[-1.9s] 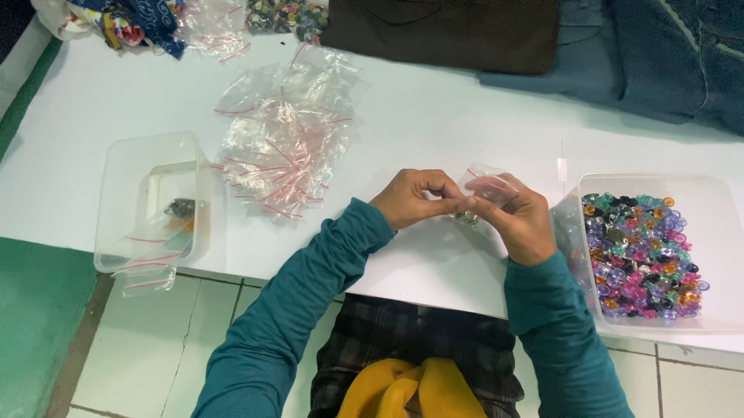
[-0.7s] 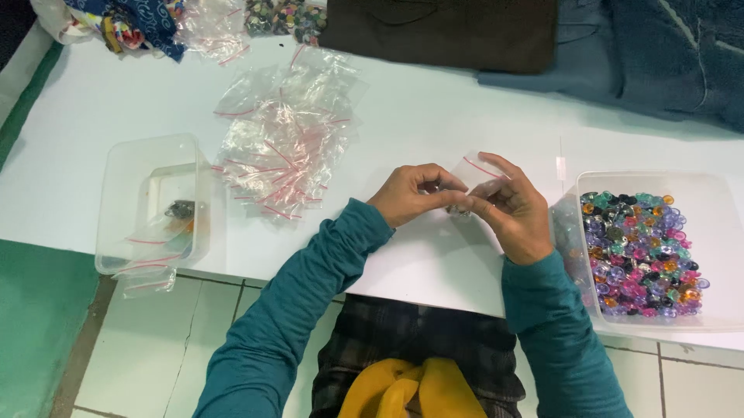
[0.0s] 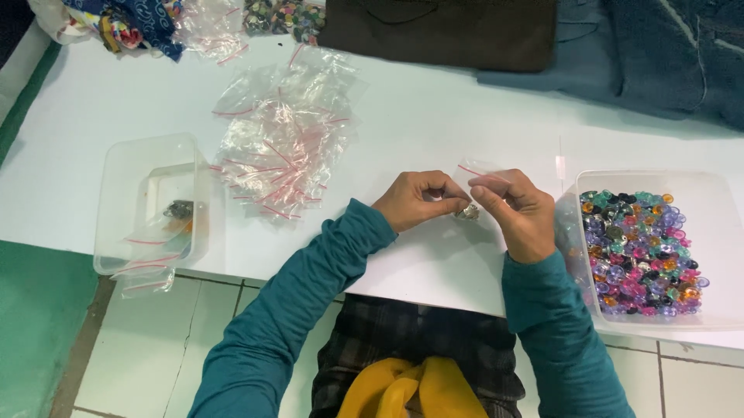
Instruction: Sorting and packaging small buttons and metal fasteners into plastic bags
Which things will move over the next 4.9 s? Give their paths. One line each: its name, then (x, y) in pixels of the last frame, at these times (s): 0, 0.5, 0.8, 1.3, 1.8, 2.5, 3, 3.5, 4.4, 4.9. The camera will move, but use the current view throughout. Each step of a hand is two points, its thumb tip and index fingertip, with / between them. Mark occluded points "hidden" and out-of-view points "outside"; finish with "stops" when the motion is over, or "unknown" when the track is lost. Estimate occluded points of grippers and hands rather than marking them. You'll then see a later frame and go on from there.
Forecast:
small zip bag of metal buttons: (474, 192) (464, 192) (466, 189) (466, 195) (453, 196) (316, 226) (147, 213) (137, 220) (162, 225) (162, 225)
left hand: (469, 210)/(469, 202) (459, 188)/(457, 182) (462, 194)/(461, 183) (459, 188)/(458, 183) (450, 181)/(449, 175) (151, 259)/(161, 236) (151, 237)/(156, 232) (171, 275)/(159, 247) (140, 274)/(139, 254) (488, 292)/(491, 279)
right hand: (470, 188)/(475, 178) (475, 188)/(480, 181) (486, 181)/(487, 178) (459, 201)/(463, 193) (449, 203)/(455, 200) (324, 228)/(324, 222) (151, 211)/(159, 205) (134, 209)/(135, 202) (203, 257)/(192, 235) (543, 295)/(532, 279)

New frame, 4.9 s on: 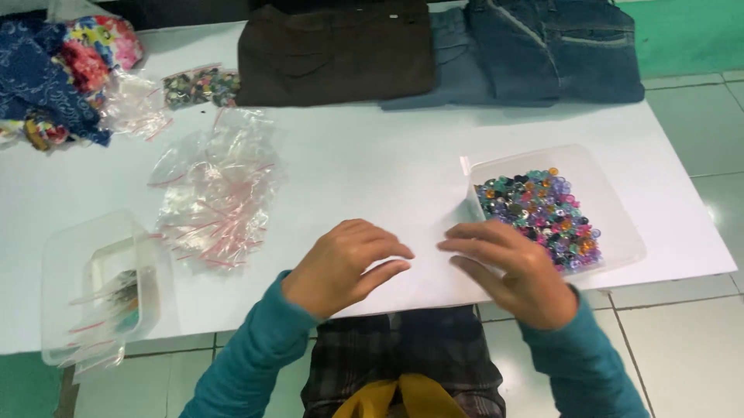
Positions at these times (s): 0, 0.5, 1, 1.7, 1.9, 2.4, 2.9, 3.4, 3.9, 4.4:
dark round button: hidden hidden hidden (403, 214) (376, 220) stops
dark round button: hidden hidden hidden (424, 228) (395, 221) (385, 224) stops
left hand: (408, 267)/(410, 257) (492, 195)/(496, 199) (499, 190)/(505, 191) (408, 222)/(408, 210) (380, 229)/(379, 216) (383, 231)/(378, 211) (510, 210)/(512, 206) (493, 196)/(498, 201) (504, 193)/(504, 196) (520, 195)/(507, 198)
right hand: (455, 259)/(442, 249) (512, 212)/(516, 204) (528, 196)/(523, 191) (429, 229)/(422, 223) (400, 223)/(395, 217) (391, 222)/(388, 215) (536, 209)/(532, 202) (530, 214)/(525, 214) (539, 205)/(543, 203) (544, 197)/(548, 197)

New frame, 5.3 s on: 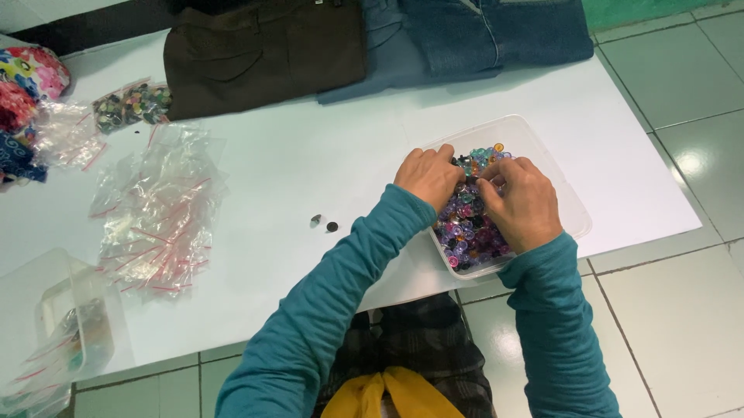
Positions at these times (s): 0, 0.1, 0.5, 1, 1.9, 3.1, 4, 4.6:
left hand: (448, 179)/(454, 182) (448, 179)/(448, 183) (436, 174)/(445, 173) (444, 166)/(445, 166) (429, 173)/(423, 169) (336, 230)/(335, 222) (437, 201)/(434, 197) (447, 194)/(451, 186)
right hand: (481, 183)/(485, 181) (480, 183)/(485, 181) (481, 183)/(486, 181) (480, 184)/(484, 181) (483, 175)/(489, 173) (363, 266)/(359, 260) (474, 217)/(472, 206) (475, 203)/(474, 193)

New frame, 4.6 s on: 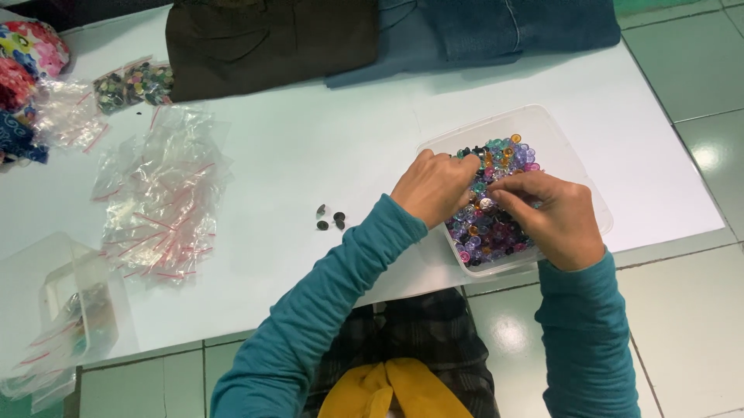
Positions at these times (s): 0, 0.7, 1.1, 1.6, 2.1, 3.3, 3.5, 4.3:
dark round button: hidden hidden hidden hidden (409, 199) (329, 231) (319, 235) (319, 235)
dark round button: hidden hidden hidden hidden (454, 200) (353, 234) (340, 238) (340, 238)
left hand: (463, 184)/(467, 175) (464, 175)/(466, 173) (463, 172)/(466, 167) (464, 172)/(469, 166) (403, 205)/(405, 197) (367, 243)/(374, 232) (448, 255)/(467, 245) (493, 187)/(498, 179)
right hand: (494, 194)/(493, 184) (502, 183)/(495, 178) (490, 180)/(482, 176) (504, 176)/(505, 175) (460, 197)/(460, 193) (377, 290)/(373, 277) (494, 249)/(475, 237) (551, 216)/(550, 217)

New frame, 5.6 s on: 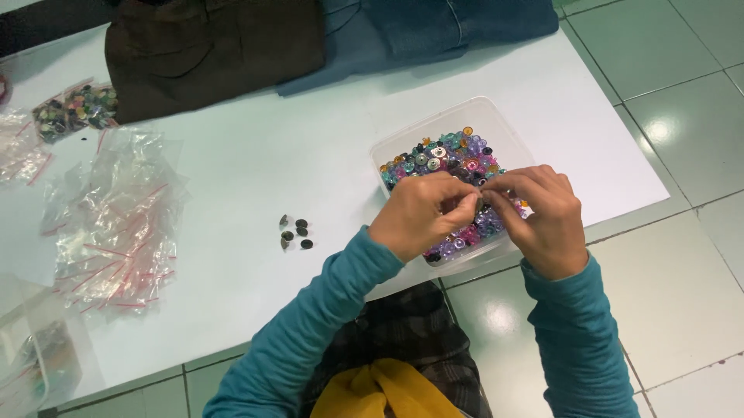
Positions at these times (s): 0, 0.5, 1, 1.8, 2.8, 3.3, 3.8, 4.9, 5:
dark round button: hidden (366, 257) (300, 253) (289, 256) stops
dark round button: hidden (404, 246) (321, 249) hidden (315, 253) stops
dark round button: hidden hidden hidden hidden hidden (380, 227) (297, 270) (305, 275) (305, 275)
dark round button: hidden hidden hidden hidden hidden hidden (344, 277) (327, 269) (327, 269)
left hand: (480, 197)/(479, 200) (352, 259)/(356, 246) (285, 260)/(282, 253) (374, 238)/(378, 227) (435, 222)/(438, 215) (379, 239)/(379, 220) (285, 287)/(278, 269) (263, 268)/(261, 252) (262, 264)/(262, 247)
right hand: (487, 192)/(485, 187) (402, 250)/(398, 245) (311, 248)/(309, 245) (410, 254)/(398, 246) (453, 202)/(454, 196) (448, 193)/(454, 186) (323, 295)/(322, 283) (302, 258)/(301, 244) (300, 257)/(299, 241)

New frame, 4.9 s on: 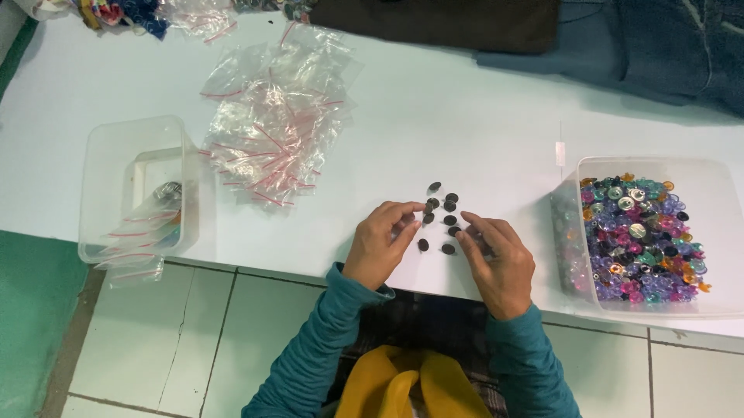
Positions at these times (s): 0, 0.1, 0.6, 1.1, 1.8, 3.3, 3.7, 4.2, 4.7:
empty small zip bag: hidden hidden hidden hidden hidden (271, 174) (366, 182) (470, 121) (454, 136)
left hand: (419, 223)/(423, 208) (419, 219)/(425, 204) (423, 217)/(431, 206) (423, 219)/(430, 211) (419, 217)/(426, 209) (261, 199)/(254, 186) (355, 202)/(328, 156) (465, 121)/(459, 117) (450, 139)/(446, 134)
right hand: (461, 232)/(465, 218) (458, 230)/(462, 215) (454, 229)/(455, 214) (455, 229)/(453, 215) (459, 228)/(455, 216) (294, 172)/(277, 162) (394, 181)/(371, 174) (482, 127)/(489, 102) (442, 154)/(454, 139)

